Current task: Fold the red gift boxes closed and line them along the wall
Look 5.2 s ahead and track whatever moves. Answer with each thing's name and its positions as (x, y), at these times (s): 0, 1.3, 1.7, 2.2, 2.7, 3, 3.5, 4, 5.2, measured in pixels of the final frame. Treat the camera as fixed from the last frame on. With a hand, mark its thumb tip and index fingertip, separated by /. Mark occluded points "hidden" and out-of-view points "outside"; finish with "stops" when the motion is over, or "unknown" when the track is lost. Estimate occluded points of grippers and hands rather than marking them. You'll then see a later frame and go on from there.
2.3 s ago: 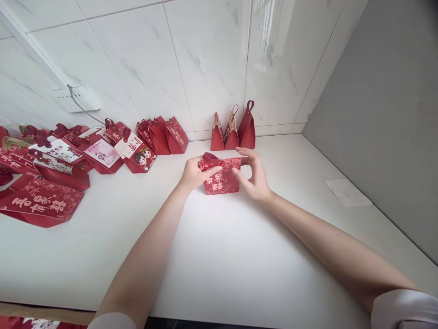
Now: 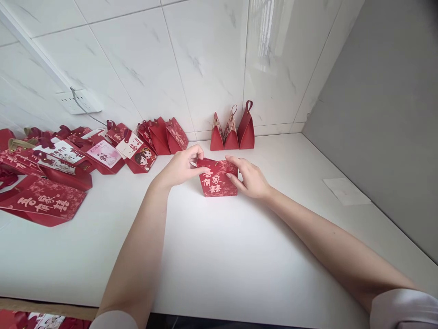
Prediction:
red floral gift box with gold characters: (218, 178) (225, 186) (224, 186) (224, 186) (223, 188) stops
left hand: (208, 170)/(203, 160) (219, 174)/(225, 170) (219, 172)/(222, 173) (220, 173)/(218, 177) (220, 170)/(220, 173) (219, 171)/(221, 170) (220, 171)/(211, 178) (217, 171)/(208, 181) (223, 175)/(222, 179)
right hand: (230, 174)/(226, 158) (236, 166)/(229, 166) (245, 173)/(240, 170) (232, 163)/(231, 155) (228, 167)/(227, 169) (226, 172)/(227, 167) (227, 171)/(227, 173) (225, 172)/(226, 172) (226, 168)/(228, 172)

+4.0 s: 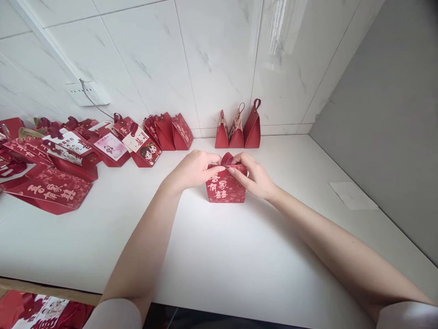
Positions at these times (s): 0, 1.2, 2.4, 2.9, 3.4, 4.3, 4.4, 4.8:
red floral gift box with gold characters: (227, 185) (228, 187) (230, 185) (229, 185) (229, 186) (217, 162) (222, 160) (231, 166)
left hand: (223, 167)/(214, 177) (229, 172)/(227, 176) (227, 169)/(225, 170) (227, 170)/(224, 171) (226, 167)/(223, 171) (212, 163)/(222, 163) (215, 165)/(226, 165) (215, 161)/(229, 181)
right hand: (231, 169)/(232, 169) (232, 164)/(235, 169) (233, 164)/(236, 166) (231, 165)/(235, 162) (233, 165)/(234, 169) (230, 182)/(235, 153) (231, 180)/(234, 155) (239, 166)/(245, 157)

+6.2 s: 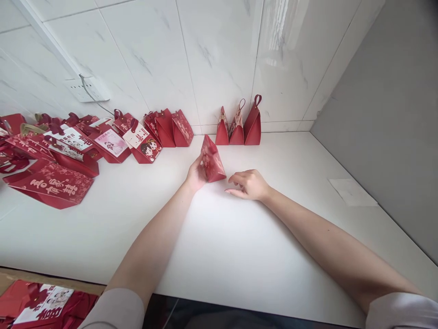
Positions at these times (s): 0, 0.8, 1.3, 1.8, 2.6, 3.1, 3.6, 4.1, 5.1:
right hand: (227, 189)/(230, 183) (236, 182)/(236, 184) (236, 186)/(236, 186) (238, 188)/(238, 187) (233, 186)/(234, 186) (231, 184)/(230, 185) (231, 180)/(229, 183) (231, 180)/(229, 183) (229, 176)/(227, 180)

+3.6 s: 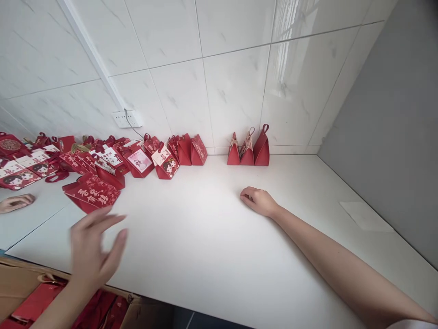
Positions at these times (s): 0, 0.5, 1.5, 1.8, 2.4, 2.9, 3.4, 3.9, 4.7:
red floral gift box with gold characters: (198, 151) (198, 151) (204, 149) (221, 167) (242, 171) (241, 174) (239, 175) (239, 175) (243, 169)
left hand: (124, 230)/(127, 212) (206, 178)/(199, 169) (208, 161)/(199, 159) (216, 182)/(213, 172) (231, 180)/(233, 178) (231, 183)/(231, 177) (230, 176)/(232, 176) (228, 175)/(232, 175) (229, 179)/(232, 179)
right hand: (245, 197)/(243, 200) (245, 197)/(243, 199) (244, 193)/(242, 196) (247, 185)/(246, 178) (254, 177)/(254, 178) (251, 181)/(250, 183) (249, 184)/(247, 183) (248, 192)/(248, 185) (252, 183)/(256, 184)

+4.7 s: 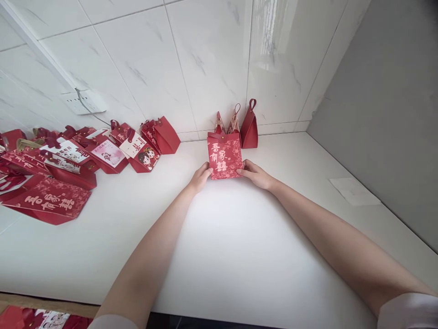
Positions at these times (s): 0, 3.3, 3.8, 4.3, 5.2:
red floral gift box with gold characters: (225, 155) (228, 168) (228, 167) (228, 167) (220, 163)
right hand: (238, 170)/(242, 170) (235, 185)/(230, 158) (235, 183)/(230, 158) (235, 184)/(230, 158) (237, 171)/(241, 154)

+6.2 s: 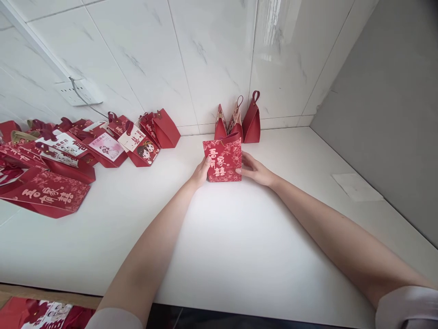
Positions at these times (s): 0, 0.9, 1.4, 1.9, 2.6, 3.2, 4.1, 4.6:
red floral gift box with gold characters: (223, 160) (223, 159) (226, 154) (233, 164) stops
left hand: (210, 156)/(218, 153) (210, 156)/(217, 153) (214, 158)/(217, 154) (212, 160)/(207, 145) (213, 159)/(211, 149) (213, 159)/(212, 149) unknown
right hand: (236, 172)/(234, 152) (236, 171)/(231, 160) (238, 162)/(233, 159) unknown

